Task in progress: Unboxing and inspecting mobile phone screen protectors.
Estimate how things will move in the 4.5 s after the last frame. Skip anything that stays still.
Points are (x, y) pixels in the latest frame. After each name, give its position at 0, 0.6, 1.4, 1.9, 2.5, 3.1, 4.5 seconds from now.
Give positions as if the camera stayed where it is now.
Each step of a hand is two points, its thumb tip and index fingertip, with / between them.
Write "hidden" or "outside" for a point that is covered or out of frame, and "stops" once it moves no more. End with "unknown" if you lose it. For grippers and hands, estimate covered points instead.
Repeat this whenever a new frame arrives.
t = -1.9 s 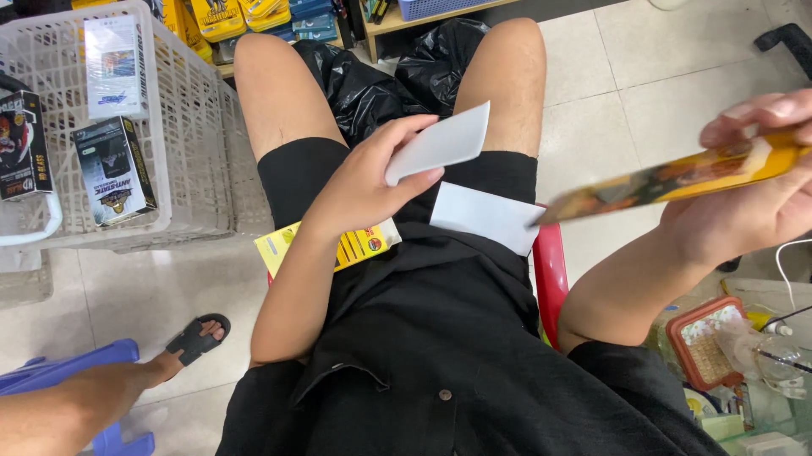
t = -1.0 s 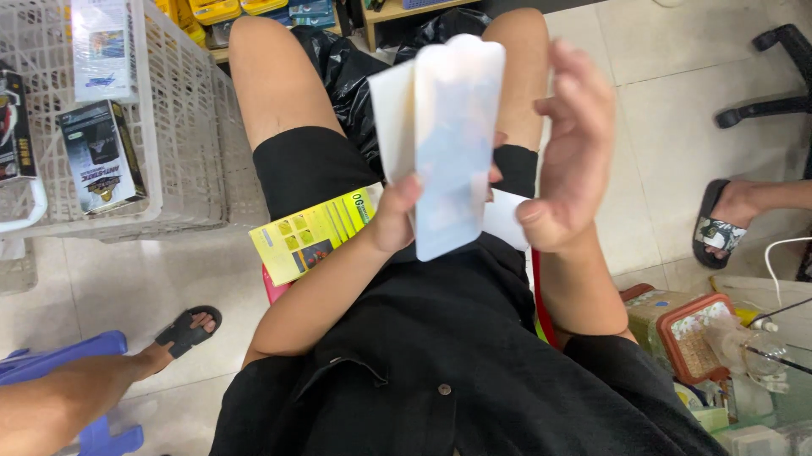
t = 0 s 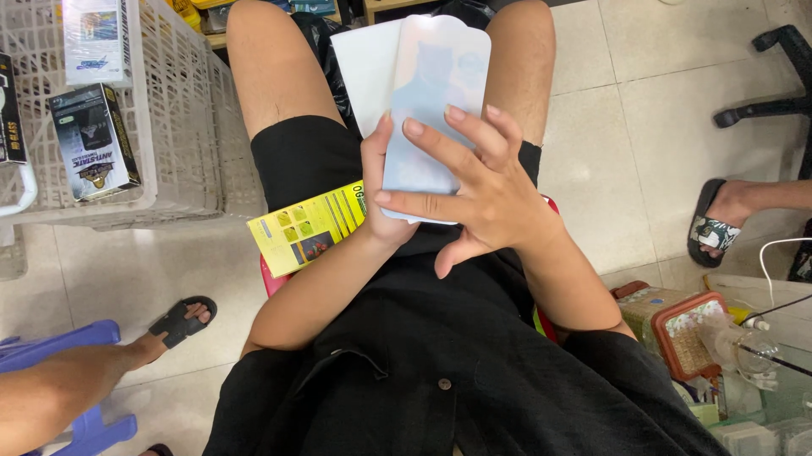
white paper sleeve: (364, 82) (496, 152) (478, 180) (470, 177) (464, 173) (457, 164) (467, 160)
glossy screen protector: (435, 117) (513, 202) (572, 193) (662, 185) (647, 150) (626, 146) hidden
left hand: (377, 122)/(445, 107) (462, 174)/(515, 198) (471, 180)/(476, 160) (467, 184)/(458, 163) (470, 180)/(461, 156) (463, 175)/(460, 157) (446, 183)/(444, 140)
right hand: (435, 285)/(382, 199) (671, 102)/(604, 7) (625, 171)/(651, 155) outside/(753, 191) (801, 170)/(738, 155) (759, 150)/(732, 136) (484, 167)/(499, 152)

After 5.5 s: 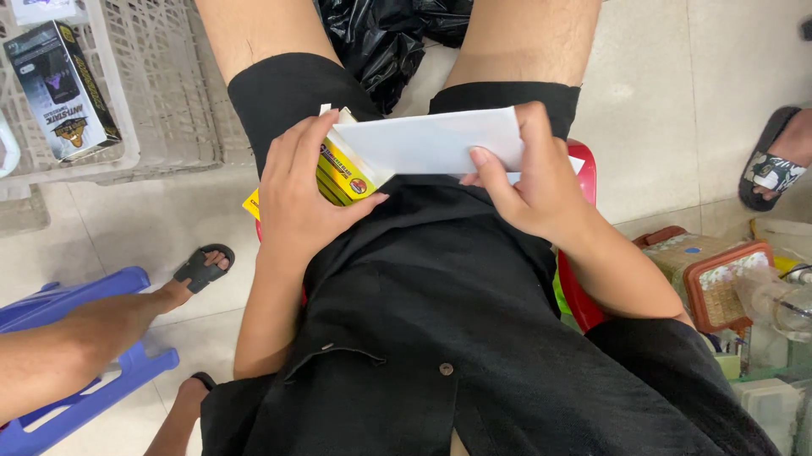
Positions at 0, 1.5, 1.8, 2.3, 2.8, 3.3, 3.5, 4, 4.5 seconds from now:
yellow screen protector box: (336, 174) (350, 214) (360, 220) (361, 205) (325, 184) (293, 221) stops
white paper sleeve: (431, 143) (418, 205) (391, 223) (391, 194) hidden hidden hidden hidden hidden
white paper sleeve: (575, 165) (575, 165) (575, 165) (487, 160) (505, 166) (547, 219) (517, 207) (500, 223) (532, 199)
left hand: (380, 197)/(333, 115) (408, 241)/(367, 155) (405, 267)/(364, 171) (403, 240)/(367, 151) (401, 212)/(378, 120) (510, 290)/(571, 209) (515, 277)/(576, 187) (490, 277)/(547, 195) (487, 257)/(516, 210)
right hand: (476, 150)/(495, 128) (471, 245)/(452, 156) (448, 333)/(403, 254) (490, 220)/(485, 149) (547, 171)/(557, 140) (641, 240)/(618, 181) (578, 182)/(591, 160) (577, 201)/(596, 188) (679, 150)/(690, 150)

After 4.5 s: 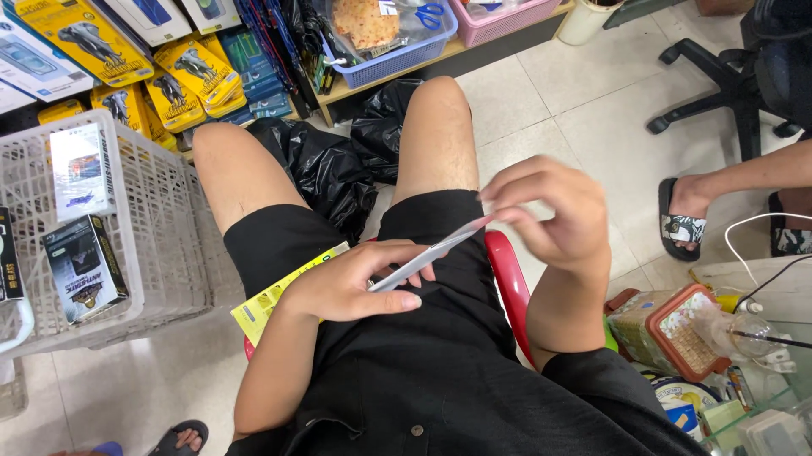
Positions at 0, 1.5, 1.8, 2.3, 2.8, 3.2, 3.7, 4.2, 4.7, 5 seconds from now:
white paper sleeve: (429, 255) (291, 179) (279, 175) (298, 177) (330, 193) (361, 197) (386, 224) (393, 225) (398, 226) (381, 225)
glossy screen protector: hidden (353, 217) (340, 214) (353, 215) (379, 233) (396, 239) (424, 242) (503, 194) (547, 184) (507, 178)
left hand: (417, 306)/(436, 271) (303, 202)/(378, 180) (291, 198)/(362, 167) (307, 201)/(365, 179) (335, 215)/(400, 194) (357, 225)/(428, 219) (374, 244)/(416, 224) (384, 227)/(378, 213) (389, 232)/(376, 211) (388, 226)/(375, 199)
right hand: (489, 204)/(500, 204) (387, 320)/(357, 269) (363, 370)/(321, 325) (368, 357)/(319, 296) (406, 281)/(352, 222) (435, 255)/(378, 187) (457, 193)/(452, 185) (577, 152)/(565, 146) (648, 185)/(635, 164) (599, 168)/(593, 156)

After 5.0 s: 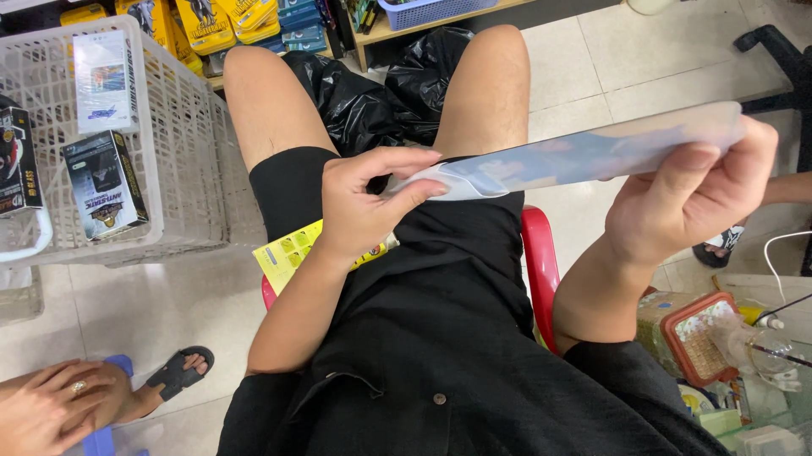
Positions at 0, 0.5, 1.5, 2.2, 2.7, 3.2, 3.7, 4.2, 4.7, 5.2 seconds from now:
yellow screen protector box: (292, 255) (292, 255) (346, 231) (360, 215) (354, 219) (350, 221) (355, 220) (365, 230) (381, 223) (383, 222)
white paper sleeve: (438, 184) (442, 184) (482, 163) (479, 206) (480, 220) (466, 225) (465, 229) (420, 241) (398, 226) hidden
glossy screen protector: (584, 152) (505, 146) hidden hidden hidden hidden hidden hidden hidden hidden
left hand: (439, 186)/(431, 154) (436, 175)/(431, 154) (377, 260)/(369, 210) (399, 239)/(365, 181) (402, 250)/(378, 213) (391, 255)/(362, 214) (395, 261)/(369, 191) (413, 276)/(391, 197) (415, 268)/(388, 185) (416, 265)/(385, 206)
right hand: (706, 156)/(693, 141) (567, 158)/(606, 132) (521, 152)/(538, 148) (520, 215)/(558, 199) (524, 213)/(551, 190) (510, 213)/(529, 190) (511, 214)/(523, 192) (466, 281)/(442, 184) (428, 287)/(415, 237) (430, 269)/(413, 220)

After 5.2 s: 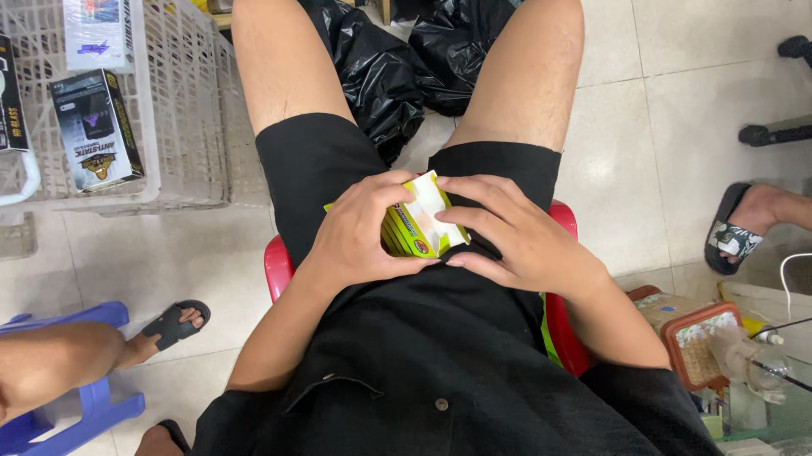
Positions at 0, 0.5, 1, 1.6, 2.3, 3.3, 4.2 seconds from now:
yellow screen protector box: (411, 222) (401, 216) (401, 210) (397, 205) (394, 206) (401, 210) (439, 131)
left hand: (432, 257)/(408, 193) (432, 250)/(403, 189) (436, 246)/(417, 202) (438, 246)/(415, 212) (432, 232)/(404, 182) (435, 238)/(403, 189) (458, 193)/(484, 111)
right hand: (450, 266)/(439, 213) (433, 230)/(439, 174) (437, 231)/(431, 186) (426, 231)/(419, 191) (427, 253)/(403, 190) (435, 214)/(428, 187) (500, 150)/(500, 119)

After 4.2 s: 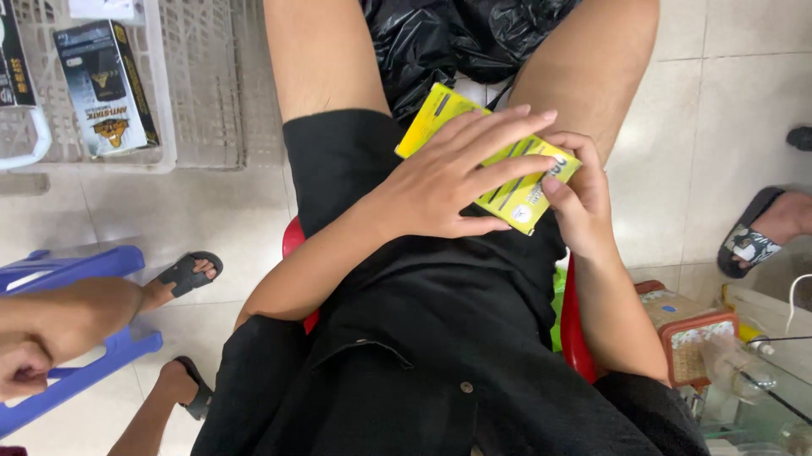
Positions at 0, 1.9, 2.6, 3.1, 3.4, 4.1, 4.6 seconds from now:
black and red HD glass box: (13, 57) (13, 57) (13, 57) outside outside outside (469, 238)
left hand: (500, 226)/(547, 159) outside outside unknown
right hand: (547, 180)/(551, 145) outside outside (222, 43)/outside (256, 38)/outside (438, 12)/outside (565, 248)/(561, 208)

